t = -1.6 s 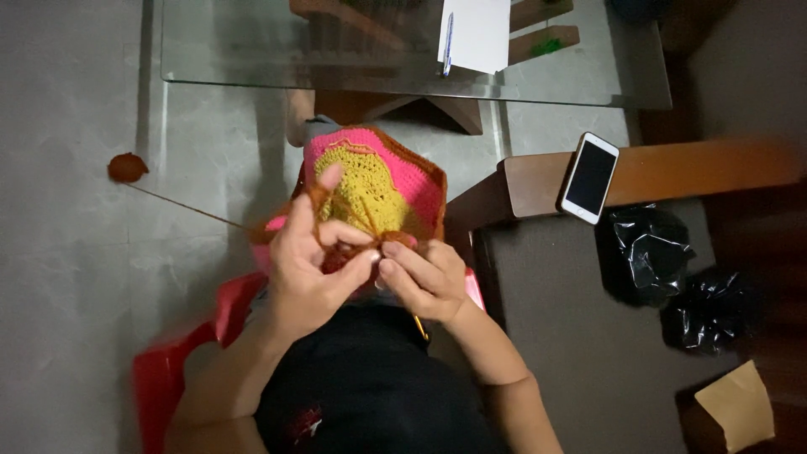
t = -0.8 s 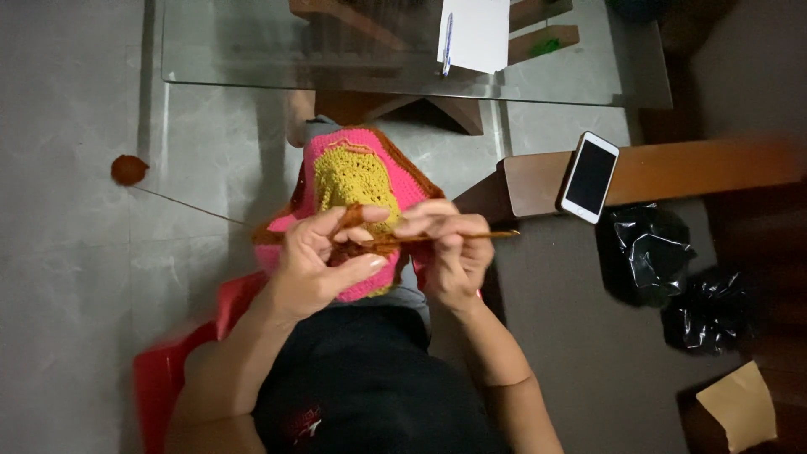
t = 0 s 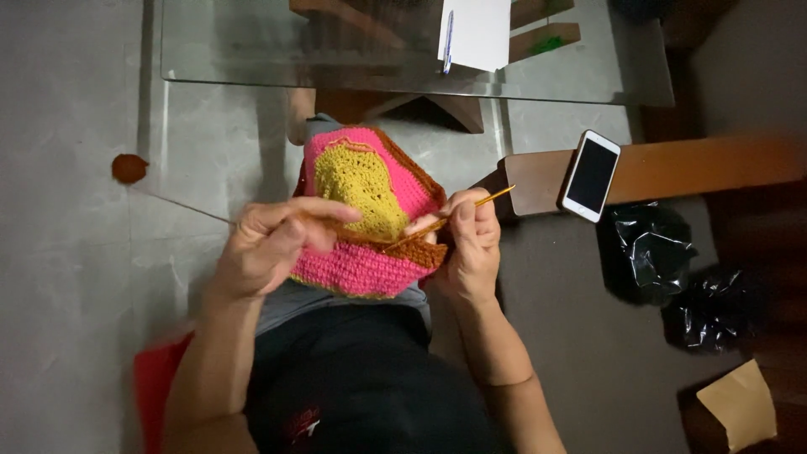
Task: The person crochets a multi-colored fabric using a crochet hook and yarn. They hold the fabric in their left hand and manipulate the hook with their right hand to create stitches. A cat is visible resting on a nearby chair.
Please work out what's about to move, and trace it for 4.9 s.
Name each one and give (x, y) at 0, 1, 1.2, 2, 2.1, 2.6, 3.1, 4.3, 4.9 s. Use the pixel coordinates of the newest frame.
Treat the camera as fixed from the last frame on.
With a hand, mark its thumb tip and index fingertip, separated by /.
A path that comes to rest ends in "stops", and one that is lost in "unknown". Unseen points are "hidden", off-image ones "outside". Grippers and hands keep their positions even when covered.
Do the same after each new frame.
pink, yellow and brown crocheted fabric: (367, 212) (362, 204) (360, 205) (357, 209) (357, 210) (353, 209) (353, 208) (345, 200) (343, 199)
gold crochet hook: (451, 216) (399, 243) (435, 255) (442, 209) (442, 209) (443, 210) (440, 206) (405, 217) (388, 238)
left hand: (327, 233)/(329, 243) (368, 240)/(291, 150) (358, 238)/(287, 149) (367, 235)/(351, 174) (375, 242)/(357, 180) (367, 233)/(357, 188) (371, 232)/(371, 214) (352, 236)/(350, 219) (341, 250)/(335, 211)
right hand: (466, 199)/(449, 210) (390, 260)/(393, 244) (444, 267)/(425, 244) (459, 200)/(442, 206) (456, 199)/(442, 205) (460, 196)/(446, 206) (448, 192)/(435, 203) (376, 216)/(383, 219) (370, 233)/(372, 232)

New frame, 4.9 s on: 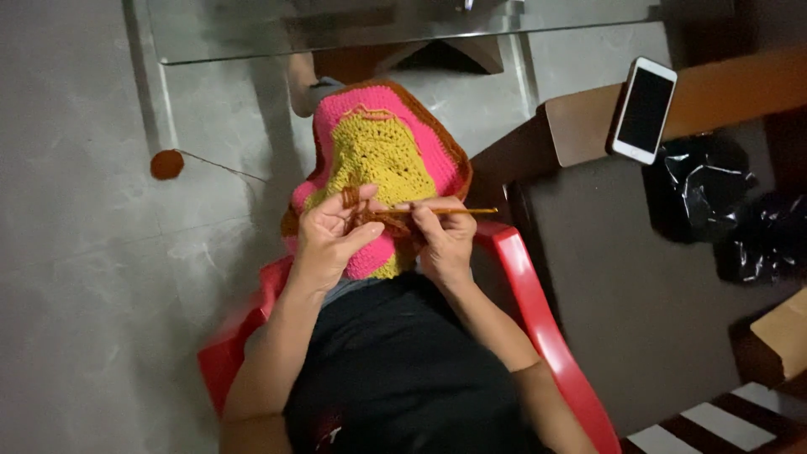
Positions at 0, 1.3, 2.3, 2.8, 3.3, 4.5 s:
pink, yellow and brown crocheted fabric: (381, 174) (388, 180) (389, 184) (366, 196) (370, 186) (389, 186)
gold crochet hook: (434, 211) (449, 213) (445, 227) (443, 237) (439, 220) (491, 271)
left hand: (386, 229)/(373, 188) (323, 232)/(332, 209) (389, 263)/(310, 181) (391, 272)/(330, 188) (395, 282)/(350, 190) (419, 266)/(391, 186)
right hand: (413, 208)/(415, 206) (426, 212)/(424, 208) (394, 249)/(390, 240) (409, 232)/(403, 226) (422, 224)/(416, 231) (479, 276)/(460, 268)

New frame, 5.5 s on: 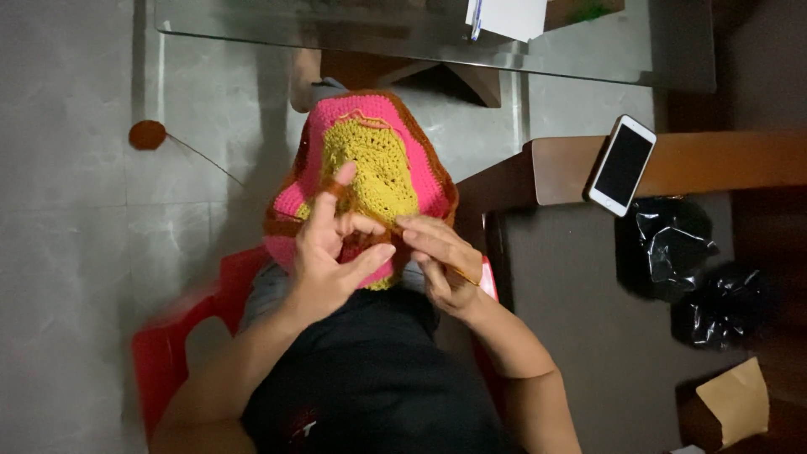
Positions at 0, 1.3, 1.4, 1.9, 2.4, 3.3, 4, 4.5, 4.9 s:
pink, yellow and brown crocheted fabric: (367, 184) (371, 188) (371, 188) (367, 193) (345, 194) (360, 194) (363, 193) (362, 187) (364, 185)
gold crochet hook: (422, 246) (468, 250) (458, 243) (443, 223) (435, 222) (432, 230) (447, 237) (450, 235) (419, 269)
left hand: (392, 249)/(346, 168) (389, 267)/(357, 169) (389, 266)/(360, 171) (299, 237)/(307, 222) (50, 192)/(18, 136) (327, 234)/(341, 209) (364, 227)/(369, 194) (402, 271)/(368, 173) (405, 267)/(372, 186)
right hand: (415, 253)/(403, 236) (482, 254)/(459, 250) (481, 241)/(456, 241) (454, 212)/(439, 221) (440, 213)/(429, 224) (436, 219)/(424, 229) (451, 224)/(435, 236) (476, 230)/(456, 235) (410, 273)/(409, 266)

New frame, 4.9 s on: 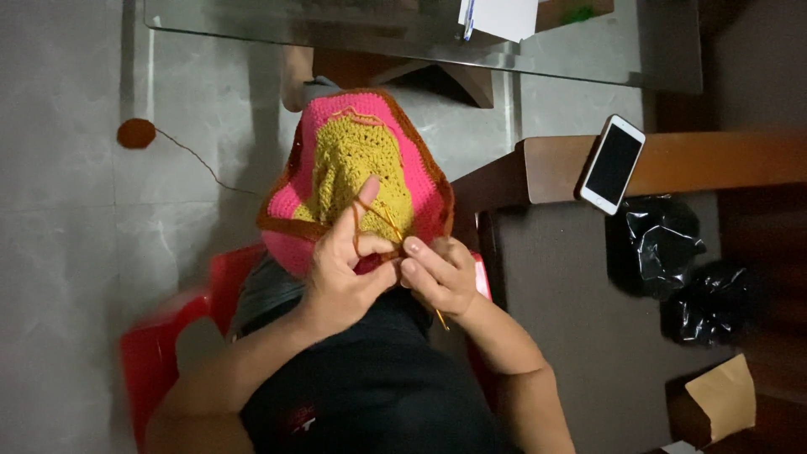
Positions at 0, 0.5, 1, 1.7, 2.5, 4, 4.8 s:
gold crochet hook: (414, 266) (459, 272) (446, 234) (455, 236) (432, 275) (453, 239) (457, 251)
left hand: (400, 263)/(367, 183) (385, 274)/(386, 208) (397, 263)/(402, 228) (405, 275)/(361, 160) (398, 267)/(373, 157) (382, 275)/(384, 200) (380, 275)/(388, 205)
right hand: (406, 271)/(404, 263) (475, 280)/(449, 270) (463, 225)/(443, 233) (462, 236)/(446, 239) (422, 290)/(411, 268) (476, 234)/(444, 243) (473, 248)/(444, 255)

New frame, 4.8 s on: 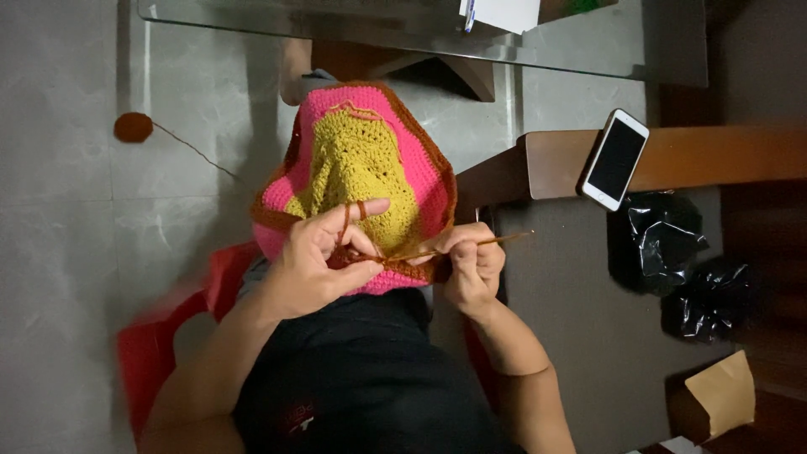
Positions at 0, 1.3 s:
gold crochet hook: (458, 247) (465, 262)
left hand: (378, 271)/(386, 200) (377, 263)/(384, 234)
right hand: (474, 244)/(444, 251) (482, 266)/(456, 266)

